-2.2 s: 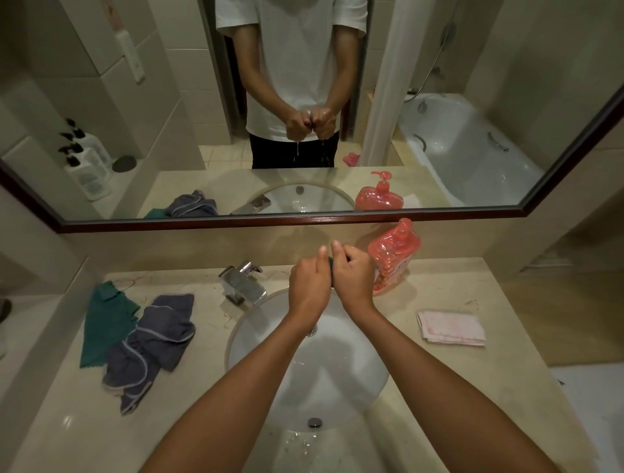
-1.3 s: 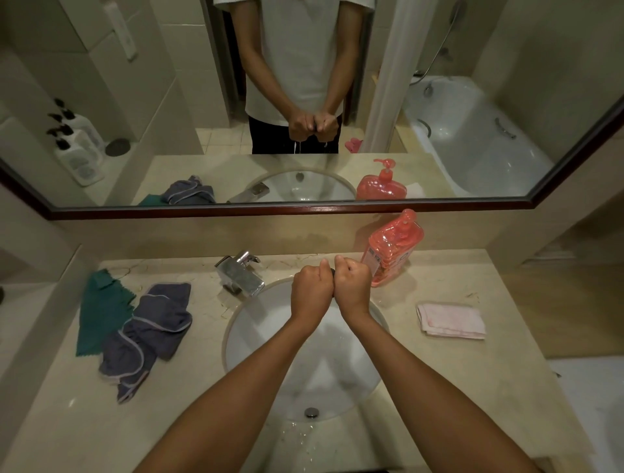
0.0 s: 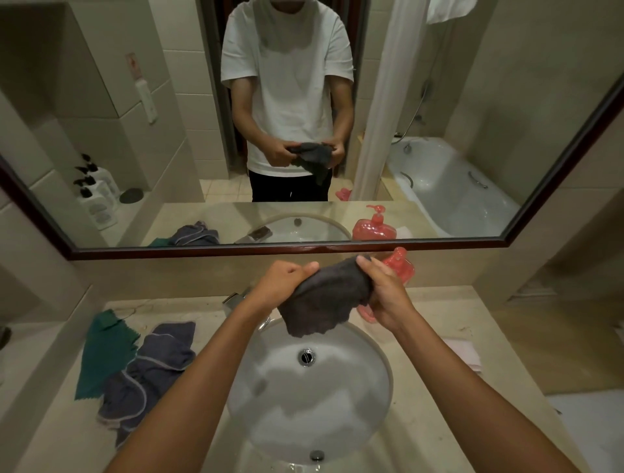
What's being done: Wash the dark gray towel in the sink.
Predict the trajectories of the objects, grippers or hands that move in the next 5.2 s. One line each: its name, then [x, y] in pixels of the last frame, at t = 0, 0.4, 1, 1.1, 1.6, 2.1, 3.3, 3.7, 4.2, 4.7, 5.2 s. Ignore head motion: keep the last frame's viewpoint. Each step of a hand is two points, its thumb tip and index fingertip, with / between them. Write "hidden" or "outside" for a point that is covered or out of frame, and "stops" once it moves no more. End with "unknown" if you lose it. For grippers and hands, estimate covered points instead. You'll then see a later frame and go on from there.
dark gray towel: [326, 295] [314, 282] [325, 282] [333, 279] [313, 286] [340, 276] [336, 312] [335, 312] [329, 296] [327, 274] [337, 297]
left hand: [317, 263]/[306, 289] [327, 251]/[340, 249] [299, 245]/[304, 245] [298, 241]/[306, 237] [327, 244]/[333, 237] [309, 242]/[310, 251] [329, 265]/[335, 267] [339, 269]/[339, 269] [322, 238]/[332, 242] [312, 224]/[314, 215] [338, 264]/[342, 254]
right hand: [354, 257]/[347, 262] [346, 250]/[339, 239] [352, 262]/[349, 264] [352, 257]/[349, 257] [329, 259]/[332, 263] [365, 232]/[362, 240] [341, 268]/[338, 269] [347, 259]/[335, 271] [334, 257]/[327, 257] [338, 243]/[336, 236] [364, 230]/[352, 241]

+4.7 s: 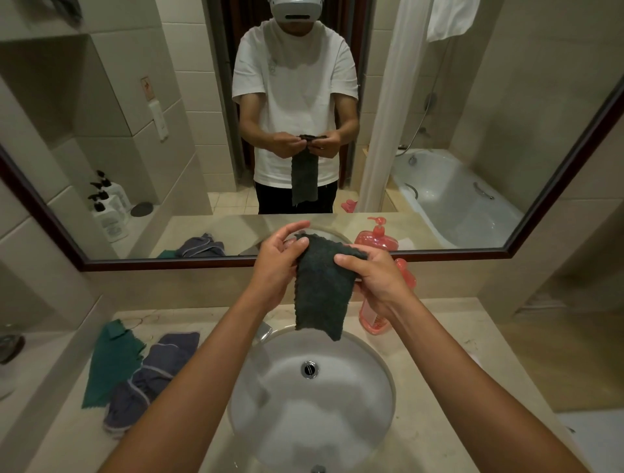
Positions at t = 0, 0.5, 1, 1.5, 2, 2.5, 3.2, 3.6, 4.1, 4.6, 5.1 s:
dark gray towel: [324, 286] [334, 307] [329, 295] [336, 294] [336, 289] [333, 286] [344, 285] [367, 290] [416, 298] [468, 325] [467, 353]
left hand: [309, 237]/[311, 228] [335, 275]/[339, 266] [327, 261]/[330, 249] [317, 265]/[323, 269] [322, 277]/[324, 257] [319, 266]/[322, 264] [325, 271]/[335, 269] [350, 291]/[349, 262] [388, 294]/[390, 290] [450, 329]/[445, 324] [448, 354]/[448, 358]
right hand: [334, 255]/[333, 249] [361, 242]/[350, 254] [342, 265]/[329, 272] [342, 264]/[356, 252] [345, 278]/[345, 252] [345, 271]/[342, 273] [357, 282]/[364, 252] [374, 294]/[373, 262] [420, 296]/[420, 293] [475, 330]/[473, 330] [473, 363]/[475, 362]

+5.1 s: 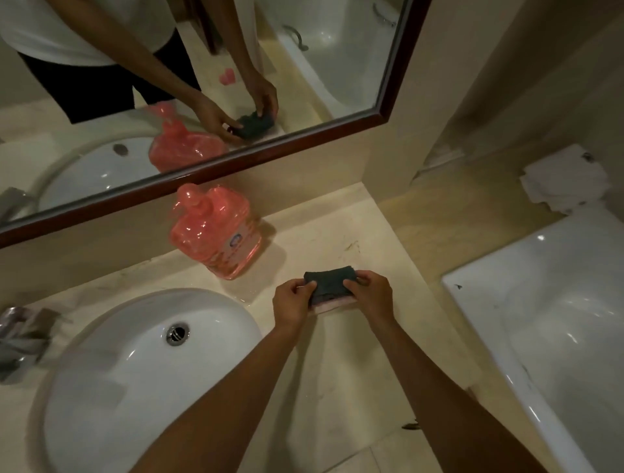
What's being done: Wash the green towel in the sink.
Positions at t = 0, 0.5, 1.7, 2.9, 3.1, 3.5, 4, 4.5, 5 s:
green towel: outside outside outside outside outside outside outside [86, 359] [110, 355]
left hand: [314, 284]/[315, 289] [316, 294]/[310, 277] outside outside outside outside outside outside outside/[4, 373]
right hand: [346, 283]/[351, 278] [341, 291]/[349, 273] outside outside outside outside outside outside [9, 382]/outside

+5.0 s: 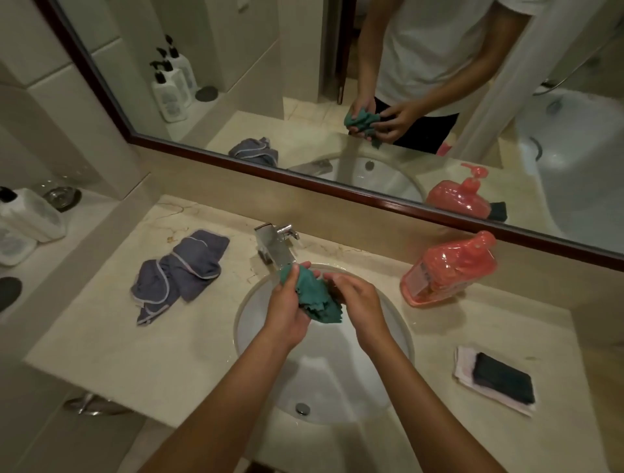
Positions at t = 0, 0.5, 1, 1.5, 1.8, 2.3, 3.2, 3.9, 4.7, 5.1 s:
green towel: [315, 295] [277, 303] [283, 291] [281, 284] [287, 288] stops
left hand: [296, 265]/[313, 266] [273, 282]/[272, 278] [272, 270]/[283, 276] [272, 273]/[276, 269] [278, 278]/[282, 273] [275, 281]/[290, 282] [278, 285]/[294, 287] [282, 283]/[292, 283] stops
right hand: [331, 276]/[318, 277] [300, 238]/[302, 233] [300, 233]/[299, 232] [305, 249]/[299, 254] [301, 279]/[288, 281] [294, 287]/[289, 282] [289, 281]/[282, 285] [301, 289]/[289, 290] [294, 282]/[282, 282] [290, 281]/[284, 281]

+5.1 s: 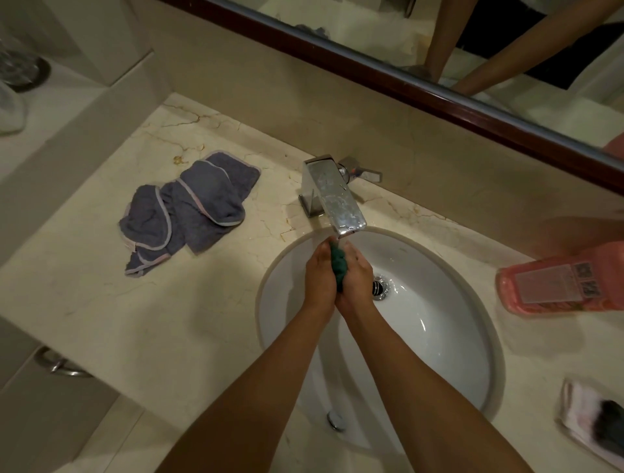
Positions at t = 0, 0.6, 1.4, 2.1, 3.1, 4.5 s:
left hand: [328, 249]/[343, 246] [345, 243]/[354, 247] [329, 249]/[332, 239] [343, 244]/[354, 256] [331, 246]/[354, 256] [323, 241]/[349, 249]
right hand: [341, 247]/[331, 245] [360, 244]/[334, 249] [346, 244]/[335, 244] [351, 245]/[342, 239] [344, 243]/[331, 256] [397, 191]/[368, 184]

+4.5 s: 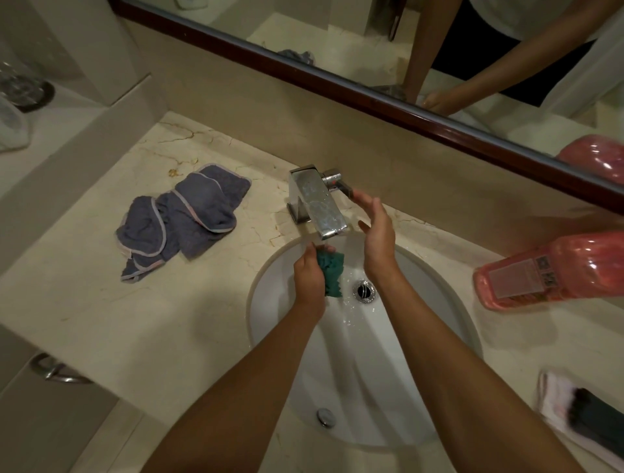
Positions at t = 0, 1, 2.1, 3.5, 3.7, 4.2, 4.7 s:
green towel: [331, 272] [440, 317] [409, 288] [601, 342] [606, 336] [603, 324] [614, 382]
left hand: [310, 246]/[335, 252] [436, 288]/[445, 264] [406, 263]/[434, 280] [591, 273]/[602, 290] [571, 234]/[602, 266] [584, 207]/[611, 254] outside
right hand: [375, 196]/[349, 190] [447, 283]/[414, 274] [426, 266]/[385, 272] outside outside outside outside

